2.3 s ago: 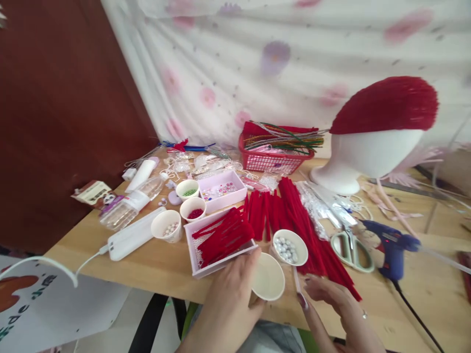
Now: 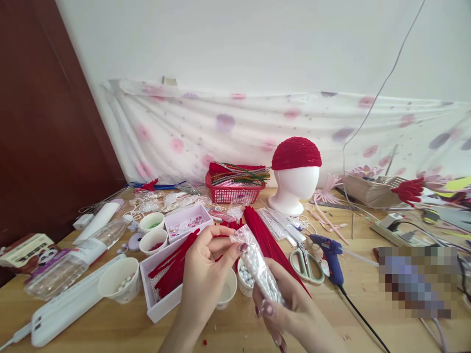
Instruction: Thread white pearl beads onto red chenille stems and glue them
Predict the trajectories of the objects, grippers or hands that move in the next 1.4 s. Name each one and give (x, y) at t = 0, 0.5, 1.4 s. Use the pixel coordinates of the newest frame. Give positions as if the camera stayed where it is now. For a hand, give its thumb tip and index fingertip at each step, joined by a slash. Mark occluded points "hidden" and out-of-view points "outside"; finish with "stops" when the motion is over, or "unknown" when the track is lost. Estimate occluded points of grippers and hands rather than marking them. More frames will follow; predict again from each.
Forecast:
clear plastic bag of white pearl beads: (258, 267) (273, 266) (259, 259)
left hand: (246, 239)/(235, 238) (242, 227)/(242, 216) (256, 226)/(261, 234)
right hand: (261, 289)/(248, 277) (281, 269)/(264, 271) (269, 239)/(264, 221)

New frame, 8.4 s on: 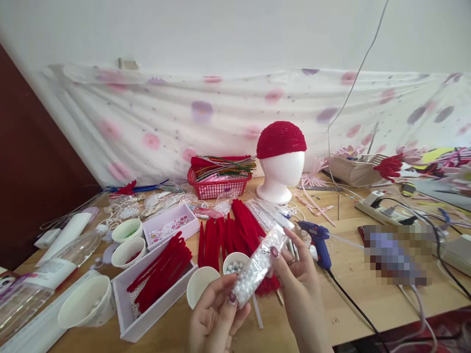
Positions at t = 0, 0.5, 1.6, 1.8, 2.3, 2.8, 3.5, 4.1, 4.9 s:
clear plastic bag of white pearl beads: (258, 266) (261, 267) (260, 262) (261, 260) (263, 258) (261, 262) (246, 252) (274, 273) (264, 292)
left hand: (235, 290)/(234, 278) (248, 283)/(249, 271) (241, 271)/(228, 252) (242, 268)/(224, 249) (244, 263)/(232, 250) (260, 267)/(252, 262) (248, 269)/(233, 261) unknown
right hand: (274, 249)/(282, 230) (272, 246)/(275, 243) (273, 250)/(277, 249) (261, 261)/(259, 258) (262, 257)/(261, 257) (264, 259)/(254, 249) (286, 252)/(280, 253) (279, 264)/(265, 247) (267, 271)/(250, 260)

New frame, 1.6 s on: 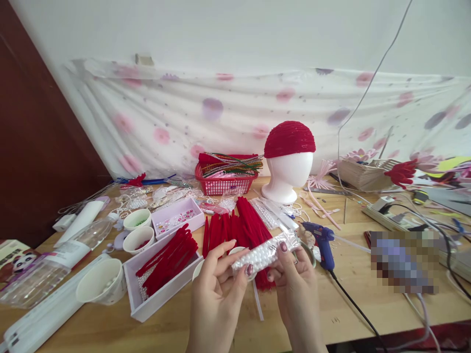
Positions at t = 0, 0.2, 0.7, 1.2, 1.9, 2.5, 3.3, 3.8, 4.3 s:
clear plastic bag of white pearl beads: (265, 255) (266, 253) (268, 251) (266, 254) (252, 244) (279, 265) (269, 281) (267, 276) (271, 271)
left hand: (247, 261)/(234, 244) (248, 259)/(230, 240) (250, 253)/(237, 242) (265, 259)/(256, 254) (254, 259)/(238, 253) unknown
right hand: (278, 244)/(282, 245) (266, 253)/(264, 252) (267, 250)/(265, 251) (270, 252)/(259, 243) (291, 247)/(284, 248) (284, 257)/(271, 241) (272, 262)/(256, 251) (270, 260)/(257, 249) (273, 260)/(262, 249)

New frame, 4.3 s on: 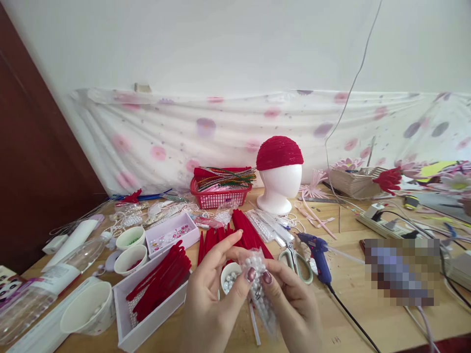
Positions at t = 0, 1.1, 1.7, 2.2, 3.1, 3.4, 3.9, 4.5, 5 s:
clear plastic bag of white pearl beads: (259, 287) (238, 264) (235, 271) (233, 266) (234, 277) (237, 279) (234, 280) (237, 275) (242, 285)
left hand: (251, 262)/(237, 233) (236, 285)/(249, 275) (234, 288)/(244, 279) (234, 274)/(238, 275) (222, 255)/(214, 246) (218, 264)/(213, 264) (221, 263)/(220, 255) (227, 253)/(230, 255) (235, 263)/(243, 264)
right hand: (262, 275)/(251, 264) (270, 272)/(269, 275) (271, 275)/(259, 291) (262, 266)/(253, 274) (229, 286)/(232, 276) (233, 281)/(234, 281) (240, 274)/(235, 283) (247, 265)/(243, 287) (248, 265)/(244, 257)

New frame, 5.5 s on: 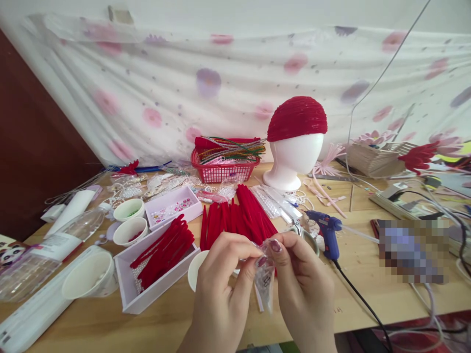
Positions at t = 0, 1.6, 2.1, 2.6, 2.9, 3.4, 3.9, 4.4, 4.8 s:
clear plastic bag of white pearl beads: (265, 277) hidden hidden (258, 288) (265, 280) (270, 297) (256, 291) (254, 286) (246, 286)

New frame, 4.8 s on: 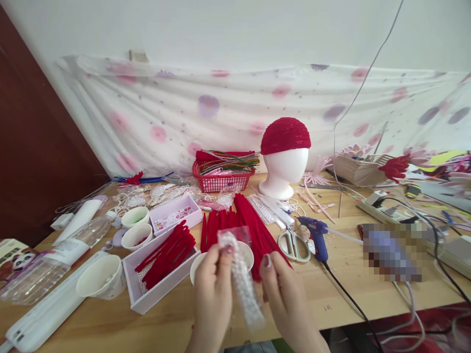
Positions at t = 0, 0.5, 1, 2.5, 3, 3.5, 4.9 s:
clear plastic bag of white pearl beads: (241, 277) (245, 272) (249, 280) (252, 264) (269, 261) (268, 266) (265, 269)
left hand: (227, 245)/(231, 254) (241, 254)/(241, 253) (243, 247)/(248, 261) (242, 238)/(247, 241) (282, 255)/(261, 233) (280, 265)/(265, 247) (274, 270)/(259, 237)
right hand: (268, 260)/(271, 284) (249, 267)/(259, 293) (258, 262)/(262, 287) (268, 268)/(278, 300) (284, 262)/(290, 288) (288, 259)/(291, 282) (307, 231)/(309, 256)

